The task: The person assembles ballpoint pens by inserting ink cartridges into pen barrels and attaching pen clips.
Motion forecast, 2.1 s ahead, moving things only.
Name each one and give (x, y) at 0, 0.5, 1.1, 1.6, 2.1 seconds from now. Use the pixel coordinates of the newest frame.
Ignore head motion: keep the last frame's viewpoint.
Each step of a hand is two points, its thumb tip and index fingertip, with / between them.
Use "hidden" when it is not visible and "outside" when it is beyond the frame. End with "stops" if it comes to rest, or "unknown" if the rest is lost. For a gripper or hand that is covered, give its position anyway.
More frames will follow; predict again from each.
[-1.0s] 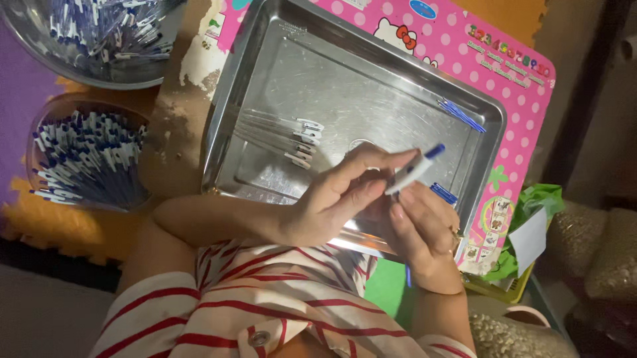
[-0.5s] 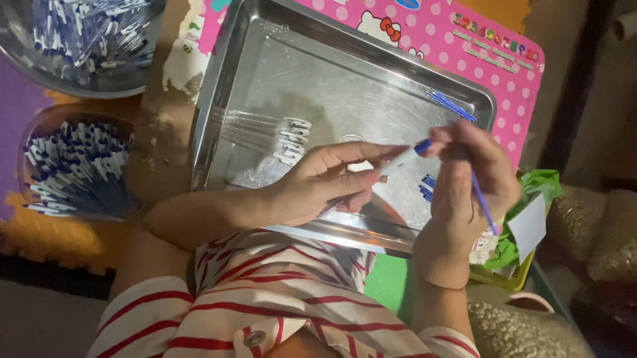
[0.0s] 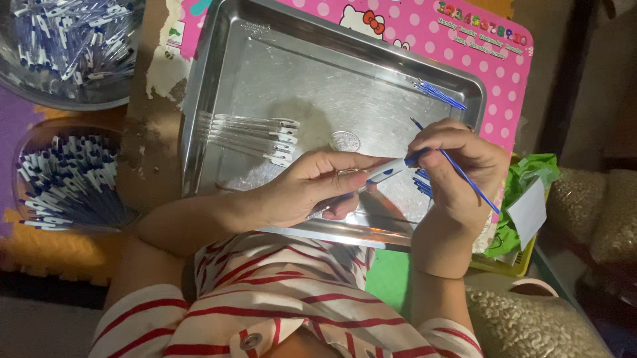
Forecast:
blue pen plunger: (414, 158) (439, 159) (468, 158) hidden hidden
thin blue ink cartridge: (459, 169) (500, 183) (527, 190) (492, 192) (458, 193)
right hand: (417, 155)/(419, 150) (469, 148)/(457, 144) (495, 156)/(498, 154) (459, 186)/(451, 173) (445, 162)/(442, 151)

